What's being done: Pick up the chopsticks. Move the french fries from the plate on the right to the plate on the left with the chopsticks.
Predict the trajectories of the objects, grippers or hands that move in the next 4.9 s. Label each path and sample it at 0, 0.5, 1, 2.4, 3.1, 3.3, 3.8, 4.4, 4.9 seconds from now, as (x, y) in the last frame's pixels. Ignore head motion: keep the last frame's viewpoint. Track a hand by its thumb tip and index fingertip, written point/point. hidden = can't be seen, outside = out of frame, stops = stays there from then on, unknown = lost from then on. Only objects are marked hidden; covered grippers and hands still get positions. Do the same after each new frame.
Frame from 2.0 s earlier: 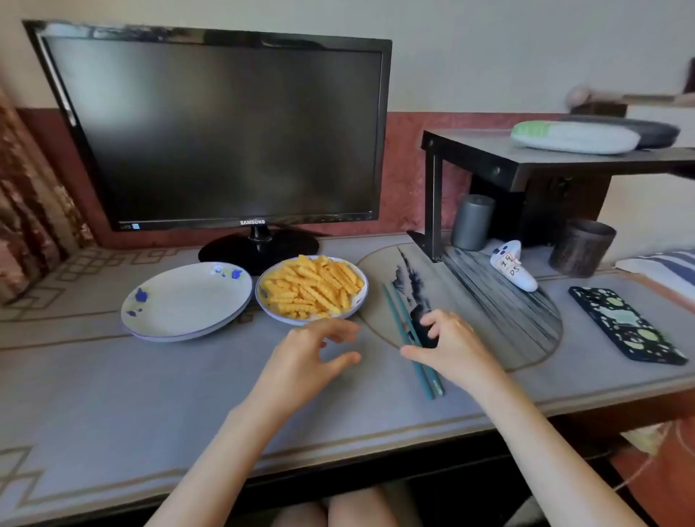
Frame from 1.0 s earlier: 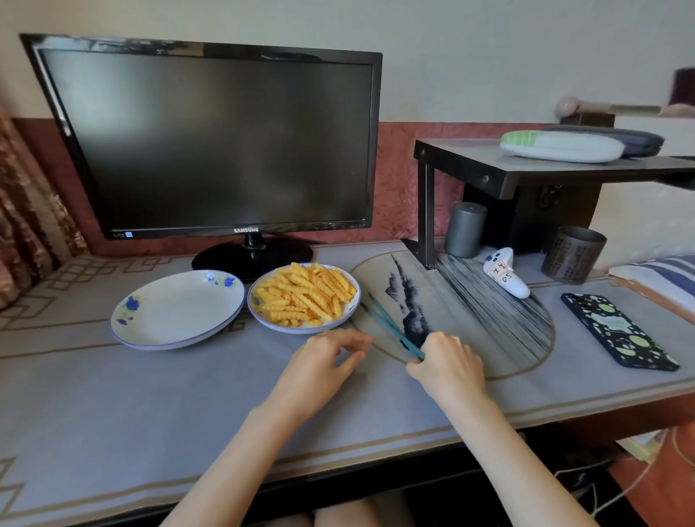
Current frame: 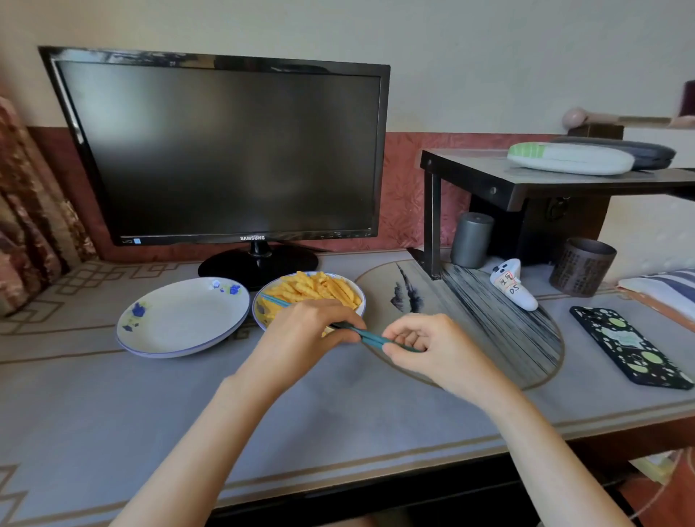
pair of teal chopsticks: (350, 329) (349, 307) (337, 312) (406, 297) (399, 300) (392, 291) (262, 274) (239, 291) (334, 277)
two crinkle-cut fries together: hidden hidden hidden hidden hidden (296, 283) (185, 296) (183, 305) (183, 305)
left hand: (361, 335)/(363, 326) (332, 322)/(332, 315) (320, 330)/(319, 324) (207, 343)/(211, 336) (142, 331)/(115, 315) (127, 336)/(124, 329) stops
right hand: (380, 349)/(379, 347) (364, 285)/(345, 291) (356, 284)/(343, 297) (438, 267)/(414, 297) (438, 274)/(411, 299) (432, 268)/(406, 290) (297, 239)/(272, 272) (255, 259)/(240, 289) (360, 244)/(341, 275)

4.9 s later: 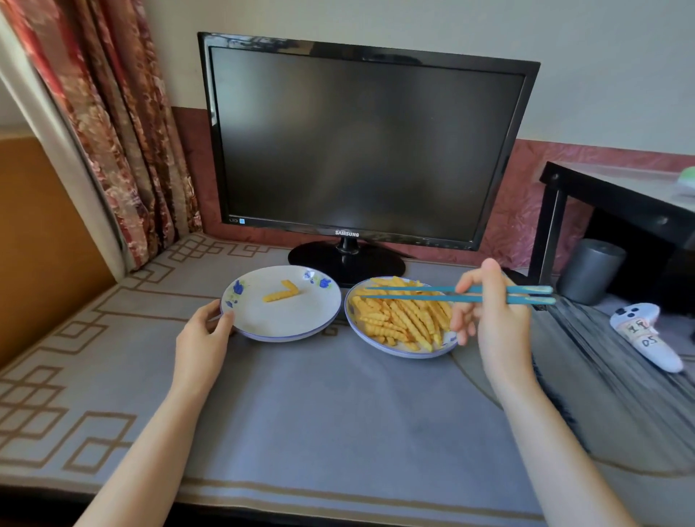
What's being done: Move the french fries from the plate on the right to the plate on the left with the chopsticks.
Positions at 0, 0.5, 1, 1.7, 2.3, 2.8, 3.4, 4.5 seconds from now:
pair of teal chopsticks: (456, 293) (473, 320) (465, 318) (474, 313) (329, 283) (342, 281) (444, 298) (435, 295)
long thin french fry: hidden hidden hidden (364, 319) (278, 296) (278, 304) stops
right hand: (490, 261)/(463, 292) (498, 285)/(473, 319) (495, 283)/(467, 320) (510, 278)/(481, 313) (349, 252)/(332, 283) (358, 254)/(342, 279) (467, 266)/(448, 298) (467, 262)/(439, 294)

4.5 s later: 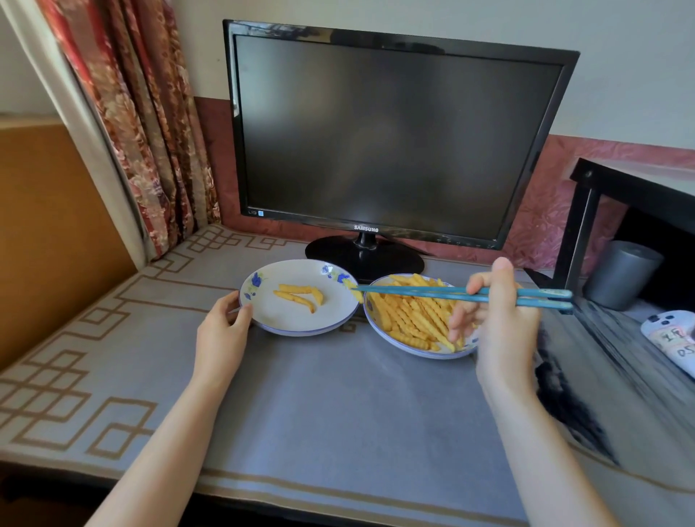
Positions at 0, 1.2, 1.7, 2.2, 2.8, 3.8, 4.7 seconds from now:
pair of teal chopsticks: (463, 294) (499, 306) (485, 306) (505, 302) (471, 296) (352, 300) (464, 296)
short french fry: (357, 294) (266, 297) stops
right hand: (498, 261)/(467, 294) (529, 272)/(501, 306) (513, 270)/(484, 305) (533, 268)/(504, 301) (496, 261)/(471, 297) (377, 270)/(359, 295) (484, 261)/(461, 298)

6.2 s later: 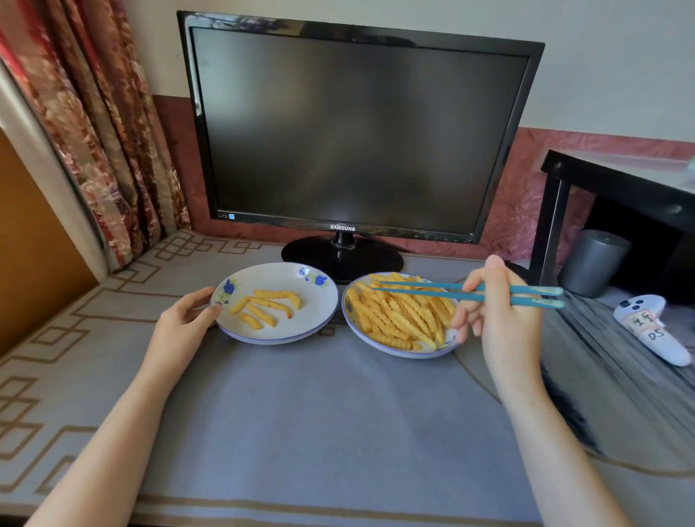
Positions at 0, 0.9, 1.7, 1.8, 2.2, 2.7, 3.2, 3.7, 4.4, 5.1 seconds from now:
pair of teal chopsticks: (467, 291) (416, 282) (335, 293) (378, 283) (503, 310) (526, 329) (525, 331) (522, 331) (478, 298) (322, 294)
crinkle-cut french fry: hidden (320, 279) (235, 311) stops
long crinkle-cut french fry: hidden hidden hidden hidden hidden hidden hidden hidden (366, 275) (260, 305)
right hand: (494, 258)/(470, 291) (451, 249)/(428, 283) (360, 260)/(343, 293) (405, 250)/(385, 285) (537, 279)/(510, 314) (569, 300)/(536, 330) (571, 308)/(537, 334) (569, 303)/(532, 331) (526, 267)/(489, 300) (337, 257)/(326, 293)

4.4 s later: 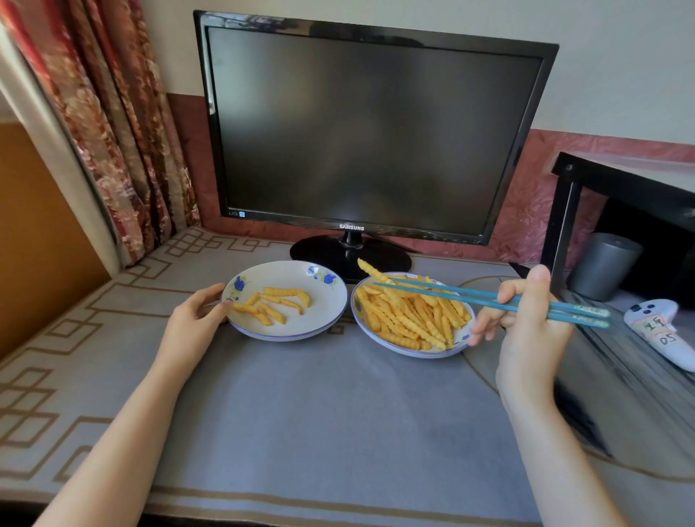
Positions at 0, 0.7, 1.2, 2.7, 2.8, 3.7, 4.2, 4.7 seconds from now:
pair of teal chopsticks: (491, 299) (334, 291) (470, 298) (391, 288) (366, 289) (450, 292) (457, 290) (386, 317)
long crinkle-cut french fry: (377, 274) (271, 302) stops
small french fry: hidden hidden hidden hidden hidden hidden (359, 276) (300, 320)
right hand: (540, 268)/(502, 300) (350, 256)/(338, 291) (502, 264)/(478, 298) (419, 256)/(399, 289) (388, 258)/(370, 290) (475, 260)/(453, 291) (490, 262)/(462, 292) (411, 284)/(394, 319)

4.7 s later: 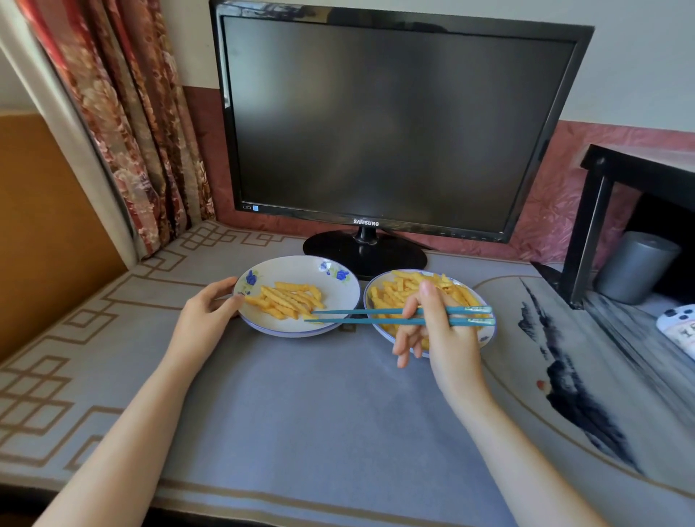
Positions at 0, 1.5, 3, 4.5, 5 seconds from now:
pair of teal chopsticks: (400, 316) (468, 301) (424, 293) (469, 300) (468, 296)
crinkle-cut french fry: hidden (375, 292) (325, 281) (288, 321) (288, 321)
right hand: (427, 282)/(408, 318) (492, 268)/(468, 302) (465, 264)/(436, 299) (490, 265)/(471, 301) (494, 265)/(469, 299)

